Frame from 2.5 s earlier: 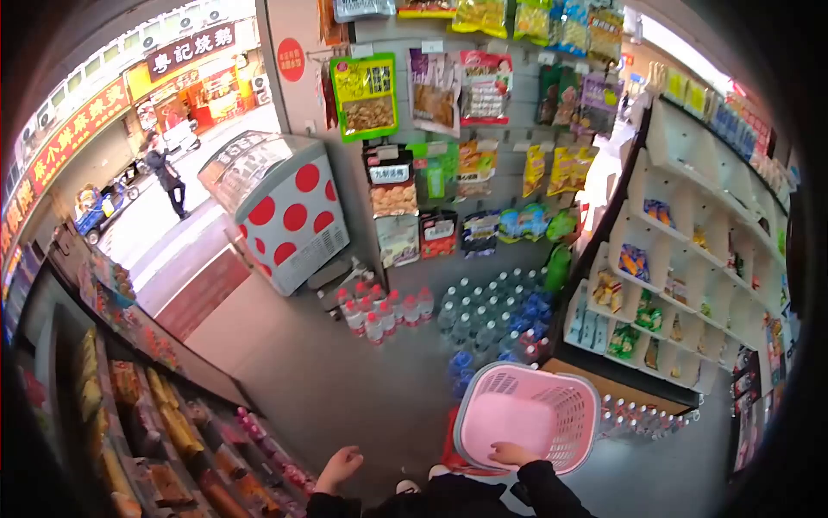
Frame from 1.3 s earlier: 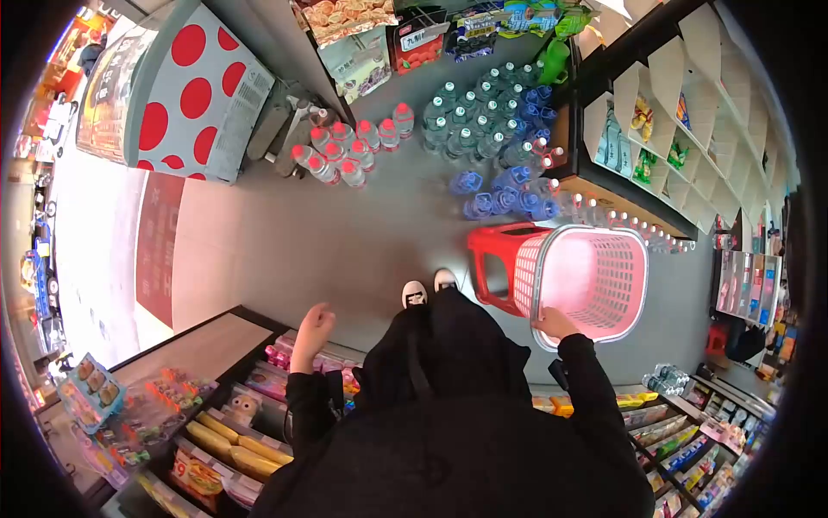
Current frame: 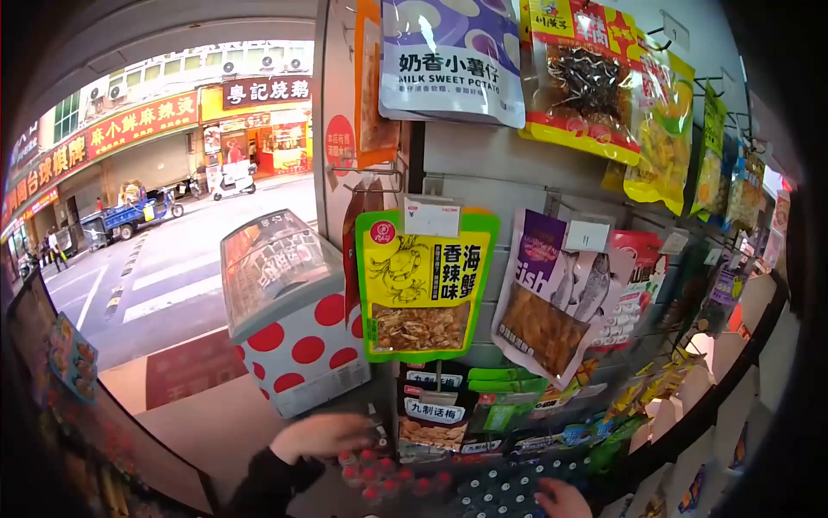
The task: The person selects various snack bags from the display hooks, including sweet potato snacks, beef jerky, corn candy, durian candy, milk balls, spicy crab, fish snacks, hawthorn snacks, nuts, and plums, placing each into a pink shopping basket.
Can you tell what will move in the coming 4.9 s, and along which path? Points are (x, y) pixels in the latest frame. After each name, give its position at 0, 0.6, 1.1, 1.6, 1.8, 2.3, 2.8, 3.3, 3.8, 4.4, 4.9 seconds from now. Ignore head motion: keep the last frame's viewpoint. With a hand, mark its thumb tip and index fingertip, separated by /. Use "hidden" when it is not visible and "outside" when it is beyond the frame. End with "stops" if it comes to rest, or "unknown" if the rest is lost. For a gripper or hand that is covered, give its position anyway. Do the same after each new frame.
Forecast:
purple sweet potato snack bag: (453, 45) (453, 45) (463, 41) (470, 46) (475, 38) (462, 72) (388, 319) (407, 457) outside hidden outside
left hand: (366, 444)/(372, 427) (319, 151)/(338, 124) (382, 61)/(397, 63) (391, 56)/(409, 65) (392, 44)/(412, 52) (367, 91)/(390, 90) (309, 360)/(324, 342) (350, 466)/(360, 463) outside unknown
right hand: (542, 496)/(547, 482) (684, 377)/(691, 354) (544, 118)/(547, 88) (516, 88)/(513, 93) (527, 76)/(521, 81) (525, 110)/(518, 114) (421, 405)/(419, 386) (408, 510)/(410, 500) outside unknown

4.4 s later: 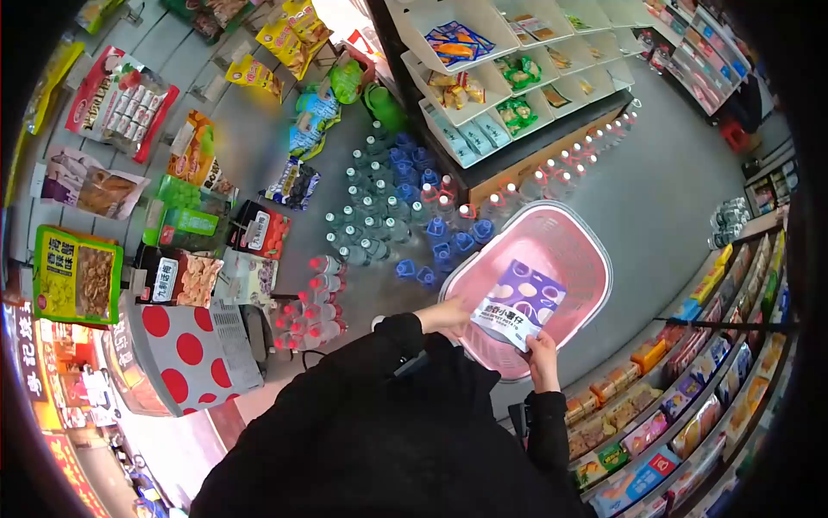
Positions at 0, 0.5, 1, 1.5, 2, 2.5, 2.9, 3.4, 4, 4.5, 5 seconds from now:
purple sweet potato snack bag: (520, 304) (496, 298) (496, 304) hidden hidden hidden hidden hidden hidden hidden hidden
left hand: (469, 318)/(472, 300) (422, 311)/(426, 309) (374, 298)/(380, 295) (266, 282)/(273, 269) (102, 316)/(103, 291) unknown
right hand: (528, 336)/(525, 328) (498, 327)/(496, 318) (513, 316)/(512, 314) (392, 201)/(404, 183) (159, 100)/(158, 85) unknown

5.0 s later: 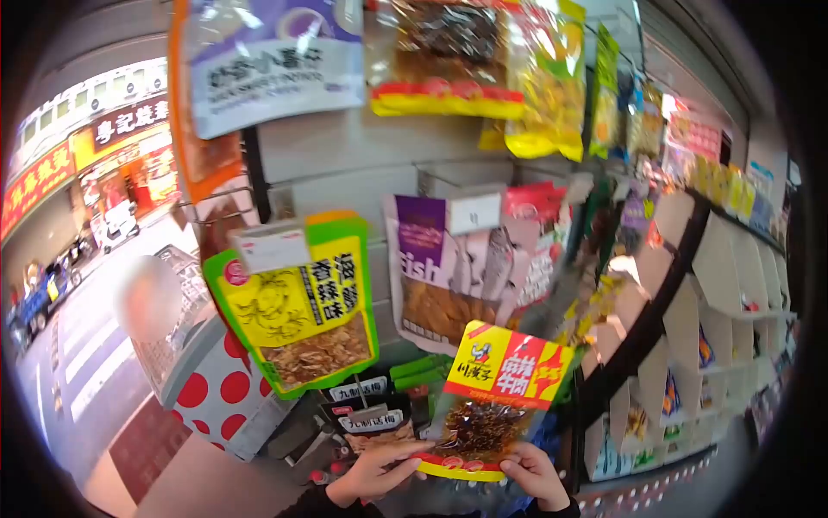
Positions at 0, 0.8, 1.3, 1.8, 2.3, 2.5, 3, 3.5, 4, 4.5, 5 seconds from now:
red and yellow beef jerky bag: (492, 401) outside outside hidden hidden hidden hidden hidden hidden hidden hidden
red and yellow beef jerky bag: (448, 41) (448, 41) (448, 41) (448, 41) (448, 41) (448, 41) (448, 41) (449, 19) outside (503, 81) (635, 422)
left hand: (417, 464)/(430, 442) outside outside outside (524, 482)/(534, 461) (503, 371)/(505, 304) (425, 112)/(366, 52) (400, 69)/(371, 44) (417, 44)/(405, 8) (442, 151)/(433, 105) (568, 455)/(578, 433)
right hand: (506, 465)/(507, 450) outside outside outside/(615, 509) (691, 487)/(700, 472) (704, 427)/(722, 398) (565, 197)/(566, 149) (517, 79)/(508, 85) (557, 62)/(543, 60) (584, 173)/(570, 177) (602, 485)/(600, 476)

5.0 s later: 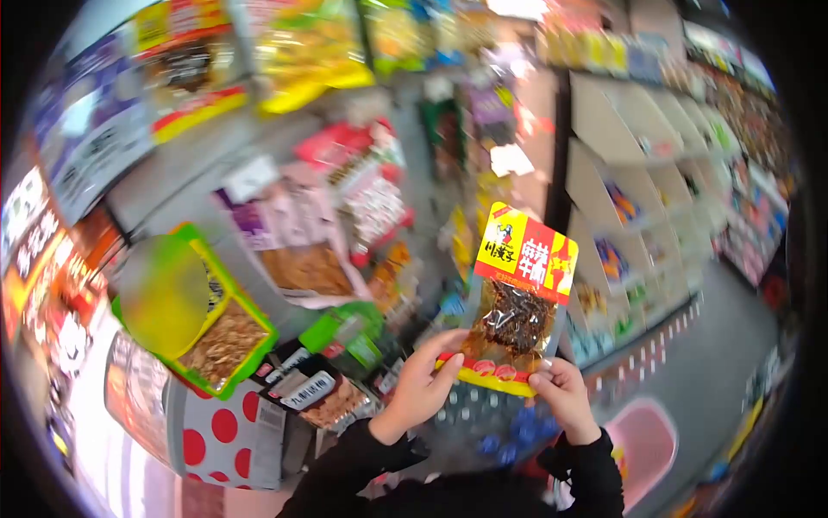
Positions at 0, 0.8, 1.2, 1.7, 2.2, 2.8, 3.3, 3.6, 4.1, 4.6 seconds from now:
red and yellow beef jerky bag: (515, 302) (603, 472) (604, 468) (606, 463) stops
yellow corn candy bag: (308, 45) (308, 45) (308, 45) (308, 45) (308, 45) (308, 45) (308, 45) (298, 24) (303, 24) (304, 21)
left hand: (460, 358)/(462, 332) (591, 461)/(598, 453) unknown
right hand: (533, 378)/(528, 369) (624, 490)/(622, 481) unknown

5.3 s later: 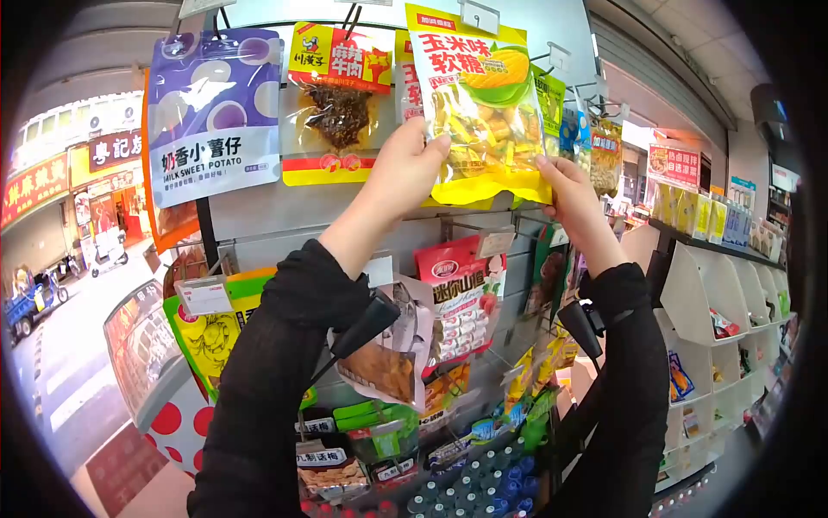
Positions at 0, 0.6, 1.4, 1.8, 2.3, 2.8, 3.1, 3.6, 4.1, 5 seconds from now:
yellow corn candy bag: (479, 110) (485, 273) outside outside hidden outside outside outside outside hidden
left hand: (447, 140)/(447, 137) (407, 373)/(413, 353) outside outside unknown
right hand: (543, 156)/(535, 171) (533, 352)/(529, 328) outside outside unknown

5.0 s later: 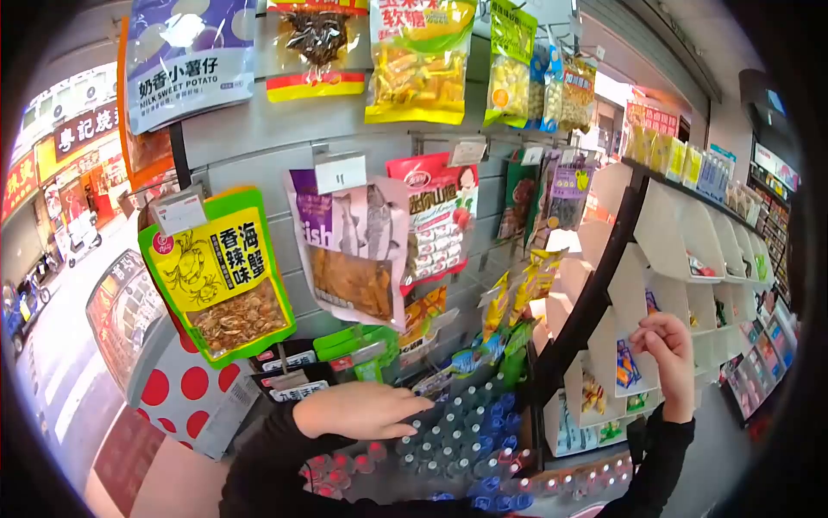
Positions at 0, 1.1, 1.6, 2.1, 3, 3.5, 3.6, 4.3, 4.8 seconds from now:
green durian candy bag: (510, 65) (509, 60) (515, 61) (534, 55) (612, 347) outside outside hidden hidden
left hand: (414, 433)/(426, 405) (501, 84)/(488, 84) (510, 86)/(504, 93) (517, 71)/(519, 76) (570, 351)/(572, 353) outside outside (495, 477)/(493, 478) (539, 421)/(544, 409)
right hand: (649, 334)/(645, 322) (527, 103)/(541, 98) (533, 88)/(531, 96) (564, 83)/(555, 97) (630, 384)/(628, 381) outside outside (588, 499)/(595, 493) (688, 471)/(695, 463)

